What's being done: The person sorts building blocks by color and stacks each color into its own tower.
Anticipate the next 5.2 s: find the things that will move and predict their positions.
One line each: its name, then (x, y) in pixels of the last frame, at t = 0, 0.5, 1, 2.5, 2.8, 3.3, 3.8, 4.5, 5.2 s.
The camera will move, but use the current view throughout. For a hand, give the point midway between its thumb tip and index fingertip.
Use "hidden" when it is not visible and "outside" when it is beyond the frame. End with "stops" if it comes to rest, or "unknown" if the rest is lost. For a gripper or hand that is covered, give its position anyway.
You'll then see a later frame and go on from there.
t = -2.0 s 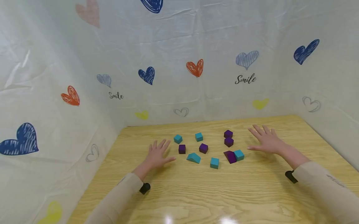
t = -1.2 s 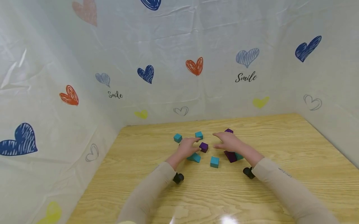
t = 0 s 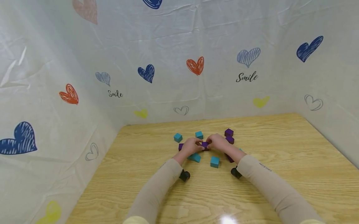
purple cube: (230, 140) (230, 140) (230, 140) (230, 140) (228, 142) (222, 144) (216, 145) (212, 145) (212, 145)
right hand: (206, 146) (206, 145) (206, 145) (229, 140) (229, 142) (222, 144) (214, 145) (211, 145) (209, 146)

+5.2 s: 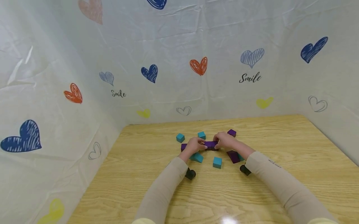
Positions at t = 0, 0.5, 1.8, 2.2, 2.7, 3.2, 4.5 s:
right hand: (212, 147) (212, 146) (230, 128) (231, 131) (231, 134) stops

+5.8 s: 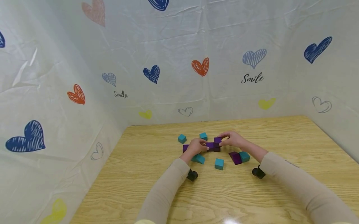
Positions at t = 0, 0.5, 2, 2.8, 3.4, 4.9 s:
left hand: (208, 146) (208, 146) (208, 146) (191, 136) (186, 148) (184, 150)

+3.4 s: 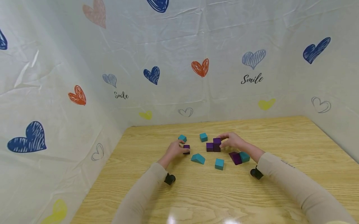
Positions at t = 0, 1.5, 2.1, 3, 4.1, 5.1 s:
purple cube: (187, 149) (187, 149) (191, 144) (205, 142) (209, 143) (210, 143)
left hand: (186, 148) (184, 150) (189, 145) (204, 142) (208, 142) (207, 142)

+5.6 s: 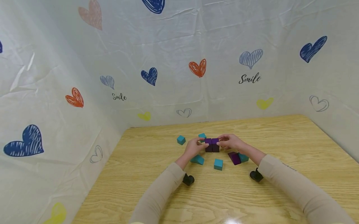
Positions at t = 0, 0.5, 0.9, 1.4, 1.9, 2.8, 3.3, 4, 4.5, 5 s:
purple triangular block: (234, 159) (234, 159) (234, 159) (234, 159) (231, 158) (226, 156) (227, 156) (226, 153) (223, 145) (216, 138)
right hand: (217, 141) (223, 140) (232, 149) (233, 158) (229, 157) (226, 157) (228, 157) (228, 155) (225, 145) (218, 140)

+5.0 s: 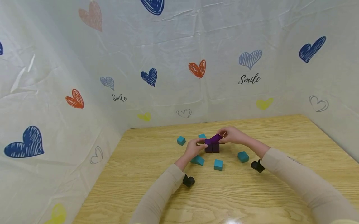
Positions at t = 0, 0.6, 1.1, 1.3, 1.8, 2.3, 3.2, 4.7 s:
left hand: (206, 142) (206, 142) (206, 142) (205, 142) (206, 142) (206, 142) (199, 142) (217, 162)
right hand: (217, 140) (213, 139) (212, 139) (213, 139) (215, 141) (216, 142) (226, 142) (221, 165)

